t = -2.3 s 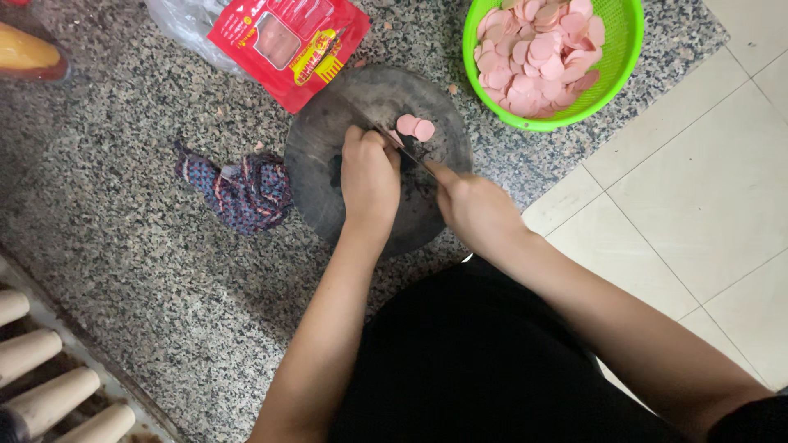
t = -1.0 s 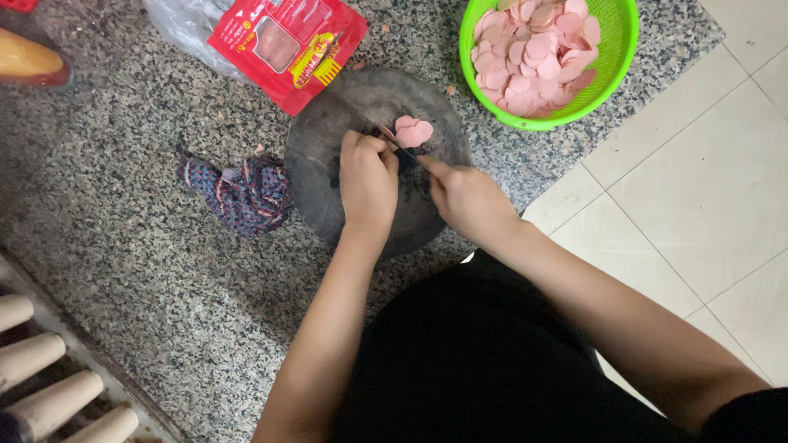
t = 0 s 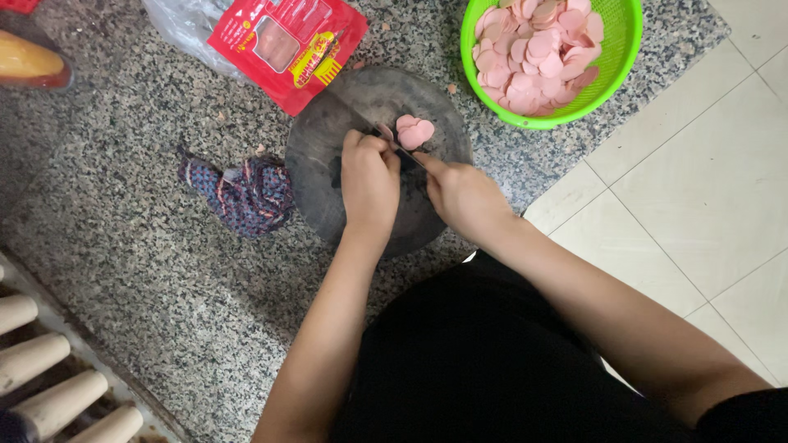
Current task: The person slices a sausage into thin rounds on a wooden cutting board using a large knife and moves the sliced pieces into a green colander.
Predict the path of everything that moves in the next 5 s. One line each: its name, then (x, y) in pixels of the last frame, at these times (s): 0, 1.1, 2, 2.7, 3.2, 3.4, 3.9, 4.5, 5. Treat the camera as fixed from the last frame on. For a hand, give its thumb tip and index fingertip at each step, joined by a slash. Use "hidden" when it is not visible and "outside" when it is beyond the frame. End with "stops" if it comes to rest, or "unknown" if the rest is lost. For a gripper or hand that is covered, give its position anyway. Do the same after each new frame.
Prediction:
large dark knife: (396, 144) (399, 145) (427, 173) (408, 157) (422, 171) (403, 157) (423, 170) (401, 154) (425, 170)
right hand: (431, 181)/(420, 156) (433, 181)/(422, 156) (463, 213)/(451, 182) (444, 194)/(432, 169) (458, 210)/(446, 179) (437, 192)/(427, 165) (459, 212)/(446, 183) (433, 188)/(422, 164) (462, 210)/(449, 180)

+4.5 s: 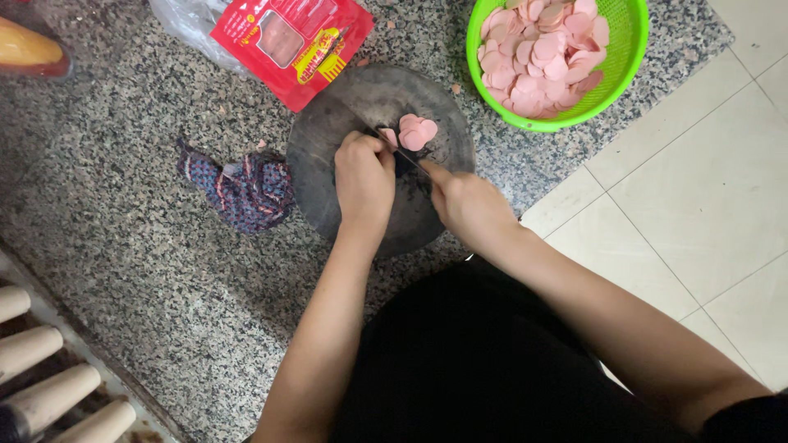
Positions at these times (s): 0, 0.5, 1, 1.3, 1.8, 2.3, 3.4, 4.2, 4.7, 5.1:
large dark knife: (404, 151) (428, 169) (420, 169) (399, 148) (431, 178) (403, 153) (405, 156) (423, 171) (411, 156) (423, 169)
right hand: (435, 187)/(424, 163) (464, 209)/(451, 179) (456, 205)/(443, 173) (433, 184)/(422, 159) (465, 215)/(453, 184) (436, 188)/(425, 161) (438, 190)/(427, 166) (455, 208)/(444, 184) (444, 191)/(435, 170) (458, 207)/(445, 187)

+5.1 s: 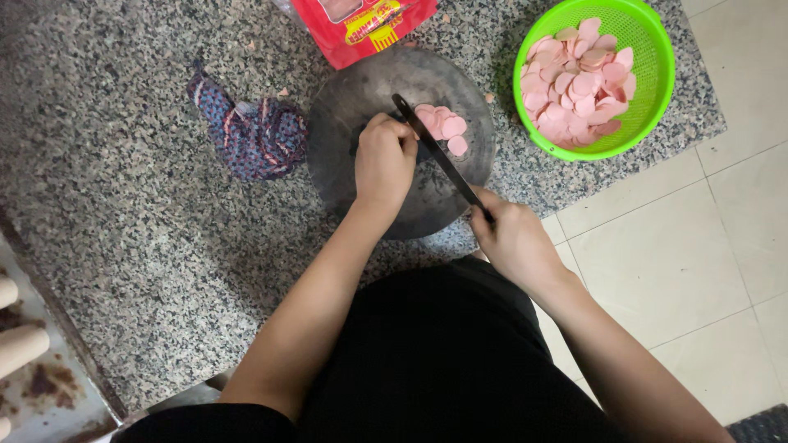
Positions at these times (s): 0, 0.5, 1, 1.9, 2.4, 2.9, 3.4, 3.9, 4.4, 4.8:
large dark knife: (448, 169) (422, 134) (444, 165) (434, 151) (444, 164) (440, 159) (446, 167) (452, 178) stops
right hand: (474, 211)/(463, 191) (446, 182)/(446, 160) (473, 212)/(464, 186) (459, 193)/(454, 172) (468, 208)/(462, 187) (464, 201)/(458, 180) (469, 205)/(462, 184) (475, 219)/(467, 195) (480, 224)/(472, 208) (475, 226)/(469, 209)

